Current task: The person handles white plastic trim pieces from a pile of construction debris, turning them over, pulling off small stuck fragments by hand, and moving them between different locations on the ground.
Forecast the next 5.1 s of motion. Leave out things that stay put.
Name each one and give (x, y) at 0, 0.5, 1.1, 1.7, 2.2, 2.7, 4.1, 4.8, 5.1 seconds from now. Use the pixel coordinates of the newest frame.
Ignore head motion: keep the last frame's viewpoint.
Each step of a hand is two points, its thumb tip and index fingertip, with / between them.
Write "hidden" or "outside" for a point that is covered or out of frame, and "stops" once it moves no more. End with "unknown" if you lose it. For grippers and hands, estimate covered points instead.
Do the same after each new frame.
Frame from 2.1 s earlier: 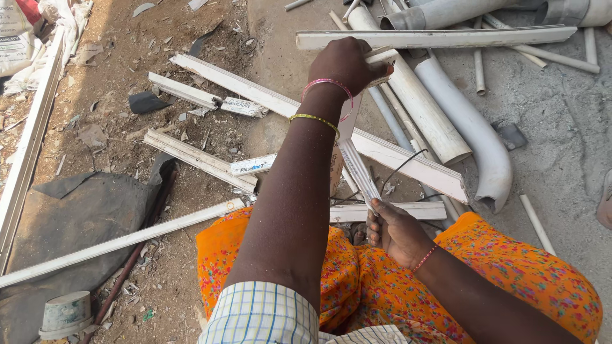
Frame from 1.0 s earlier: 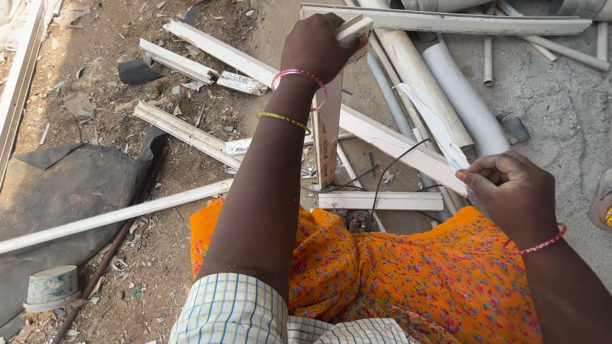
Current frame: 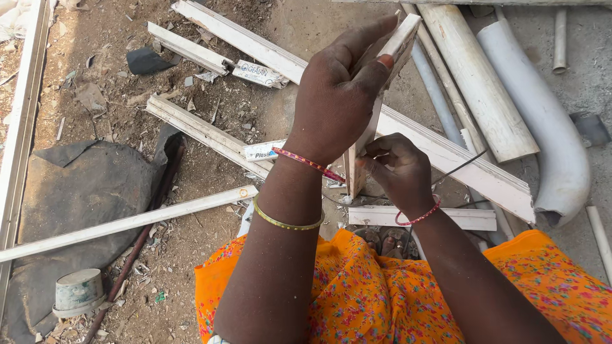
long white plastic trim piece: (371, 119) (401, 107) (404, 106) (405, 111) (408, 111) (401, 116) (347, 109) (394, 120) (394, 119)
left hand: (387, 60)/(389, 18) (412, 65)/(432, 28) (414, 61)/(433, 28) (421, 67)/(443, 34) (425, 65)/(446, 34) (424, 62)/(441, 36) (354, 28)/(350, 24) (438, 63)/(428, 48) (432, 60)/(423, 44)
right hand: (360, 162)/(369, 152) (372, 155)/(379, 149) (377, 153)/(381, 144) (369, 158)/(384, 147) (371, 160)/(386, 149) (378, 154)/(384, 149) (359, 190)/(360, 193) (378, 153)/(374, 155) (375, 157)/(375, 159)

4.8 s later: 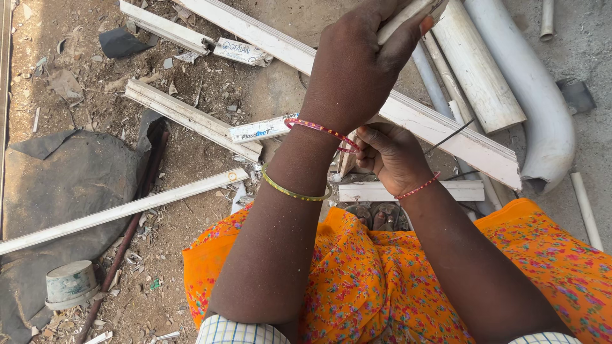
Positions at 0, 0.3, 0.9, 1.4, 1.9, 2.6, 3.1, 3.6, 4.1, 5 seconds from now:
long white plastic trim piece: (378, 91) (378, 90) (320, 77) (345, 87) (352, 88) (373, 98) (371, 91) (378, 99) (376, 103) (372, 95)
left hand: (421, 24)/(410, 9) (415, 22)/(405, 5) outside outside/(346, 16) (370, 12)/(365, 9) (410, 21)/(406, 5) (398, 18)/(396, 6) (415, 27)/(407, 17) (415, 19)/(414, 6) (398, 19)/outside
right hand: (364, 130)/(361, 132) (363, 135)/(363, 136) (364, 189)/(369, 193) (385, 131)/(385, 134) (384, 133)/(387, 131) (366, 132)/(363, 134) (377, 140)/(364, 146) (369, 138)/(364, 147) (367, 145)/(366, 150) (365, 176)/(366, 184)

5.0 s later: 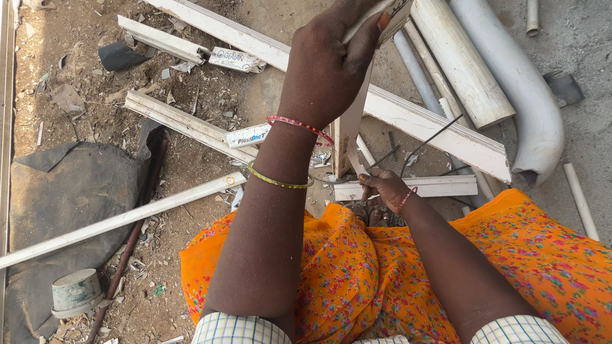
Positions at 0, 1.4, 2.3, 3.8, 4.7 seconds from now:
long white plastic trim piece: (356, 96) (325, 85) (338, 98) (345, 109) (347, 104)
small scrap of white protective film: (356, 162) hidden (392, 131) (372, 136) (372, 136)
left hand: (375, 23)/outside outside/(320, 1) (342, 10)/(337, 23) (360, 17)/(350, 24) (355, 15)/(348, 22)
right hand: (361, 176)/(362, 183) (372, 221)/(378, 219) (396, 132)/(393, 137) (349, 160)/(352, 157) (351, 162)/(349, 158)

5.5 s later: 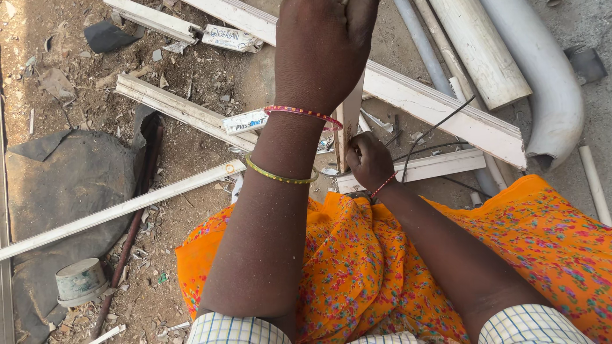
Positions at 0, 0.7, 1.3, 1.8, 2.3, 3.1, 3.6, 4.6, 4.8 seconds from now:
long white plastic trim piece: (353, 94) (342, 90) (340, 103) (342, 100) (333, 85) (342, 92) (342, 91) (345, 96) (336, 89)
left hand: outside/(355, 5) outside/(343, 7) outside outside/(354, 7) outside outside/(336, 14) outside/(334, 14) outside/(349, 1) outside/(324, 6)
right hand: (351, 150)/(353, 146) (349, 145)/(349, 141) (348, 153)/(352, 148) (351, 144)/(353, 141) (337, 168)/(342, 164) (348, 140)/(350, 139) (349, 146)/(353, 142) stops

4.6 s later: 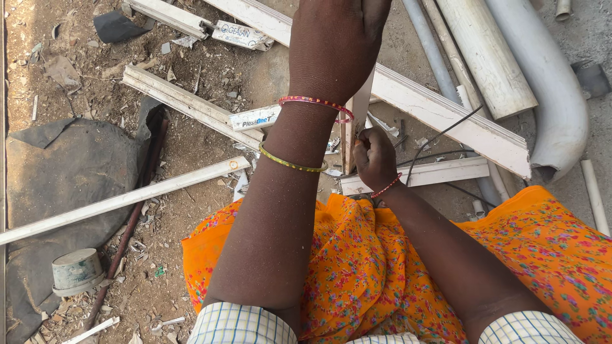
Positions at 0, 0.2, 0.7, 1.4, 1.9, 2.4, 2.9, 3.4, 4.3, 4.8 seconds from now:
left hand: outside outside/(346, 2) outside/(356, 3) outside/(364, 2) outside/(351, 8) outside/(365, 3) outside/(355, 5) outside/(373, 2) outside/(365, 10) outside/(366, 9)
right hand: (357, 142)/(362, 139) (357, 145)/(362, 139) (355, 131)/(356, 129) (359, 132)/(363, 124) (355, 133)/(357, 127) (359, 133)/(357, 133) (367, 127)/(366, 125) (361, 125)/(358, 125) (360, 126)/(357, 125) (362, 133)/(365, 131)

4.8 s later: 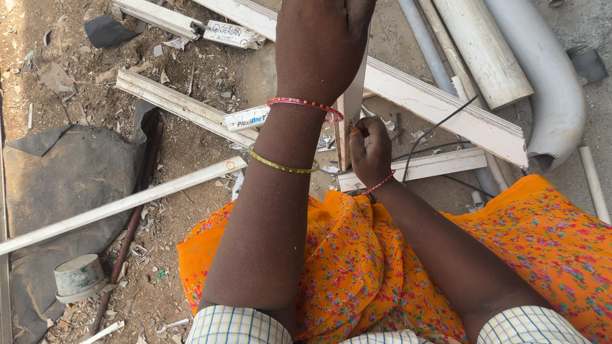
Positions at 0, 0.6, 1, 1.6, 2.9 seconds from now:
long white plastic trim piece: (354, 88) (352, 88) (355, 93) (339, 82) (345, 84)
left hand: outside/(353, 3) outside/(353, 3) outside outside outside/(339, 2)
right hand: (356, 130)/(359, 128) (351, 123)/(353, 121) (356, 123)/(357, 122) (358, 120)/(362, 113) (347, 125)/(354, 111)

